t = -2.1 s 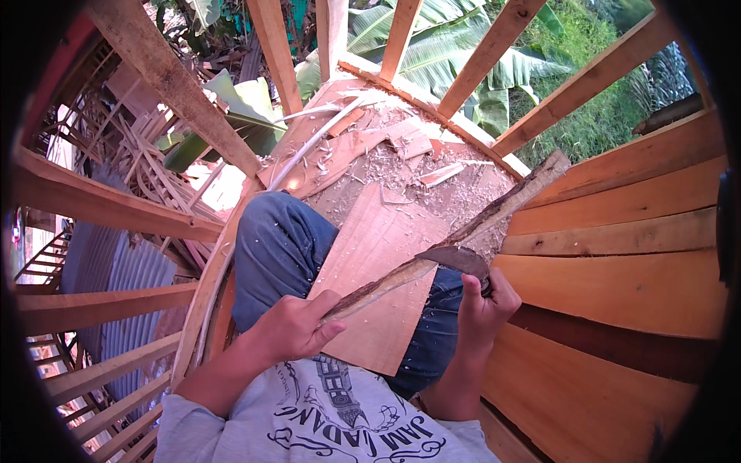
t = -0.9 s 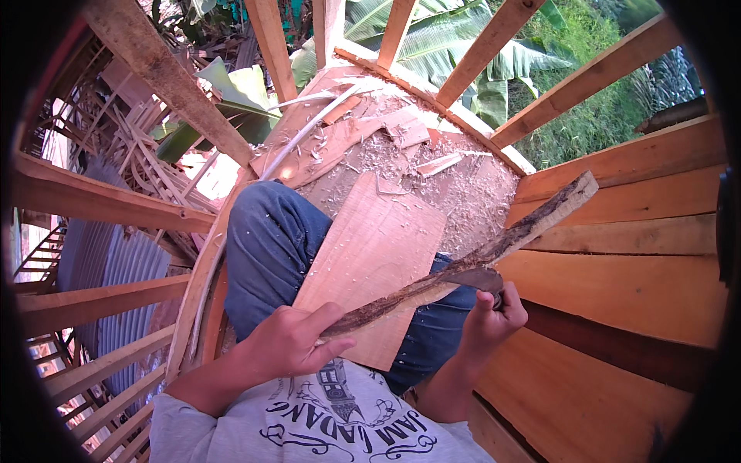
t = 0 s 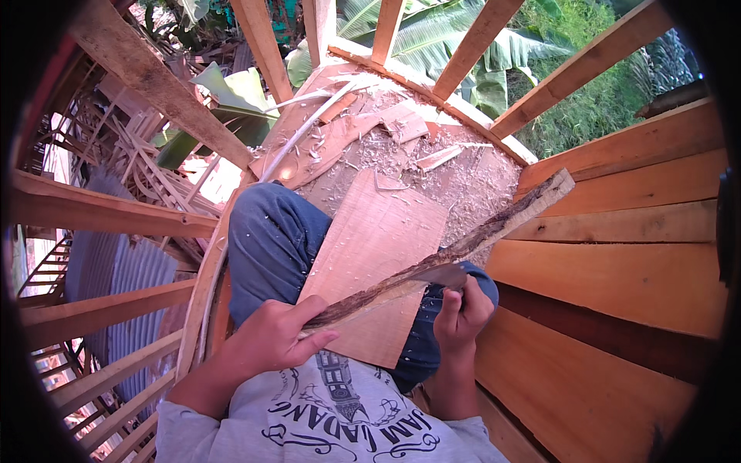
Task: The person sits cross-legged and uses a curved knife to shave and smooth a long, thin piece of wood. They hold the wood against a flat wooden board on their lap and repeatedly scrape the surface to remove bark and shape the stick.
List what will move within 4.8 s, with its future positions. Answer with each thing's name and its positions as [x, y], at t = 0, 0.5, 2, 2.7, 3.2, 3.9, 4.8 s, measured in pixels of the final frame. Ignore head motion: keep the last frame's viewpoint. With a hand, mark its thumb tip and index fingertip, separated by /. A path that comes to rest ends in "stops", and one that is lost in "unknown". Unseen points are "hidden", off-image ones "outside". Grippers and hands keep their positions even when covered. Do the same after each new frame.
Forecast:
long thin wooden stick: [447, 257] [445, 257] [424, 255] [429, 261] [431, 249] [423, 256] [422, 233]
curved knife: [447, 275] [418, 299] [445, 260] [432, 279] [444, 259] [432, 264] [494, 271]
left hand: [331, 336]/[323, 316] [328, 335]/[317, 317] [333, 326]/[325, 305] [336, 328]/[328, 309] [333, 326]/[326, 314] [319, 327]/[316, 312] [319, 323]/[314, 313]
right hand: [444, 284]/[451, 294] [426, 304]/[429, 301] [432, 277]/[437, 290] [431, 286]/[434, 294] [431, 285]/[431, 285] [434, 311]/[422, 313] [458, 306]/[449, 305]

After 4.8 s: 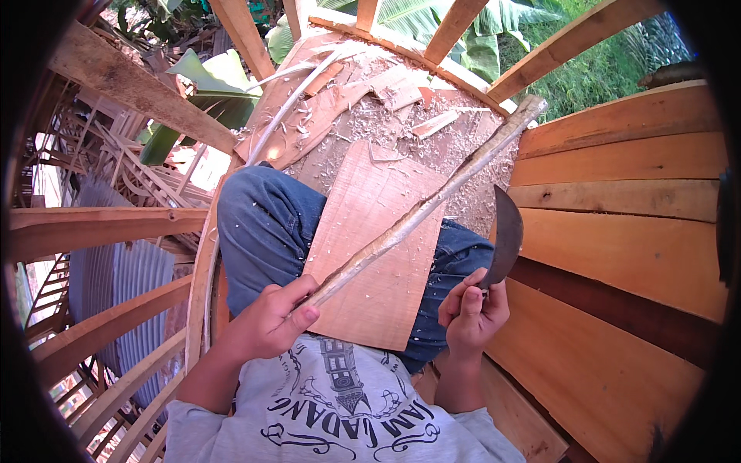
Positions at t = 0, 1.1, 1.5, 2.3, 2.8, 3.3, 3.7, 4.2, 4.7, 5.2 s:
long thin wooden stick: [426, 207] [434, 217] [424, 207] [440, 219] [436, 223] [426, 217] [425, 214] [427, 233] [427, 233] [409, 217]
curved knife: [506, 245] [561, 265] [569, 266] [553, 261] [560, 261] [556, 256] [500, 255] [422, 256] [426, 261] [449, 261]
left hand: [322, 315]/[316, 304] [323, 320]/[315, 307] [320, 319]/[313, 308] [323, 322]/[306, 318] [323, 323]/[312, 311] [317, 319]/[310, 308] [317, 322]/[307, 317] [320, 326]/[309, 327] [324, 341]/[311, 336] [311, 344]/[302, 342]
right hand: [470, 285]/[460, 284] [510, 295]/[494, 295] [521, 287]/[507, 288] [506, 293]/[495, 296] [517, 290]/[507, 294] [511, 283]/[504, 287] [462, 291]/[468, 281] [428, 284]/[435, 288] [421, 271]/[456, 284] [444, 273]/[464, 289]

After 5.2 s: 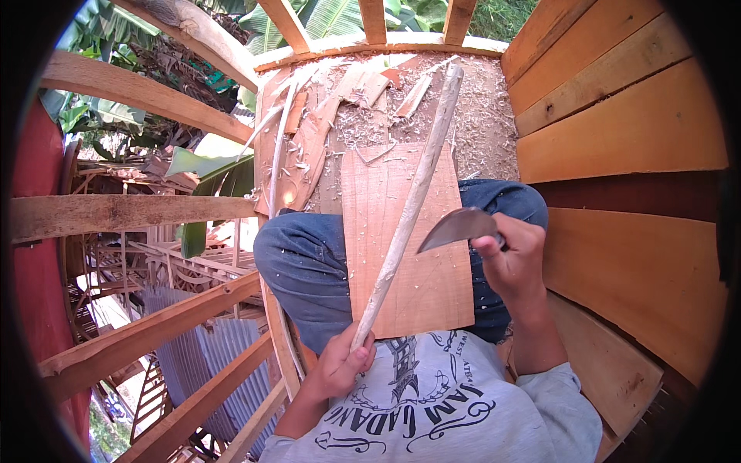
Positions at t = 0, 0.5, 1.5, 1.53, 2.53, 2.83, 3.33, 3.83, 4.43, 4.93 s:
long thin wooden stick: [416, 199] [421, 213] [421, 221] [409, 208] [462, 253] [450, 248] [459, 234] [430, 227] [438, 238] [434, 237]
curved knife: [465, 225] [479, 178] [556, 157] [549, 166] [514, 203] [503, 198] [511, 198] [427, 255] [468, 209] [442, 259]
left hand: [368, 352]/[367, 352] [386, 363]/[373, 354] [370, 361]/[366, 354] [371, 356]/[366, 349] unknown
right hand: [461, 240]/[496, 244] [471, 193]/[509, 204] [561, 167]/[546, 205] [550, 180]/[533, 216] [482, 218]/[466, 229] [474, 213]/[457, 224] [472, 213]/[458, 224] [427, 270]/[451, 274] [450, 233]/[496, 234] [427, 271]/[484, 253]

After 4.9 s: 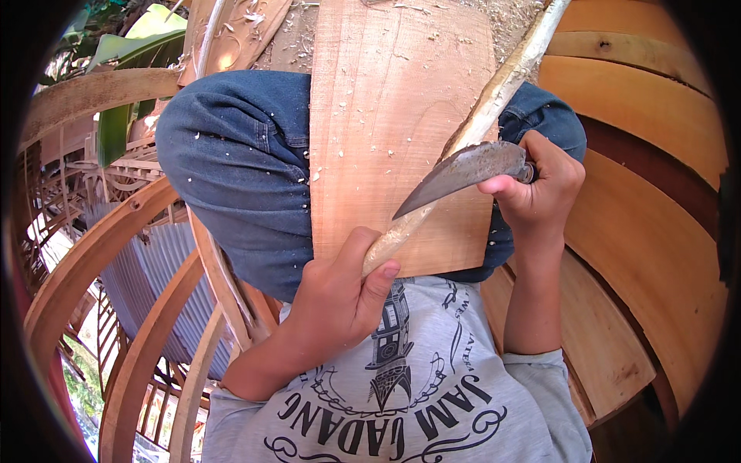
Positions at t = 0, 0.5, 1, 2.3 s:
long thin wooden stick: [472, 133] [439, 118] [464, 151] [463, 148]
curved knife: [472, 169] [436, 150] [532, 105] [437, 189]
left hand: [393, 261]/[381, 245] [380, 256]/[371, 245] [399, 273]/[389, 261] [397, 259]/[384, 243]
right hand: [451, 185]/[531, 177] [438, 171]/[496, 181] [522, 115]/[561, 144] [482, 176]/[489, 171]

